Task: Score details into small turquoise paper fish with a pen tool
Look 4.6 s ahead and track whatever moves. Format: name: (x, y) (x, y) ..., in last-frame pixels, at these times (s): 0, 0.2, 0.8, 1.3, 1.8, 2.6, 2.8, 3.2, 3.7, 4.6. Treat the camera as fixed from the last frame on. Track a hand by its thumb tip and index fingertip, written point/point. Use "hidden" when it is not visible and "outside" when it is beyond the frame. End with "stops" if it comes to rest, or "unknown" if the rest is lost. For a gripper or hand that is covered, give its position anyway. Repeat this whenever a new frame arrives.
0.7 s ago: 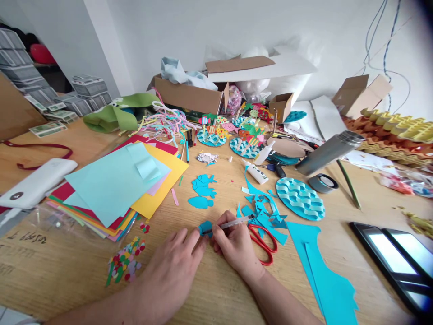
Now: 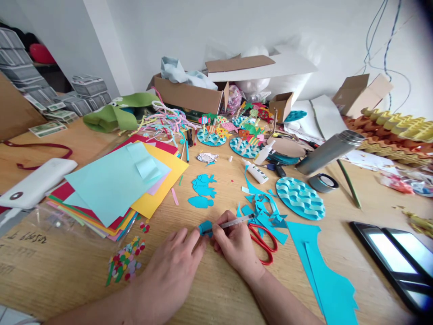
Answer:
left hand: (186, 255)/(202, 245) (187, 255)/(201, 245) (184, 254)/(203, 242) (183, 252)/(201, 245) (183, 257)/(202, 245) (188, 253)/(199, 247) (187, 254)/(199, 246) (183, 256)/(198, 253) (184, 254)/(199, 252) (182, 255)/(196, 248)

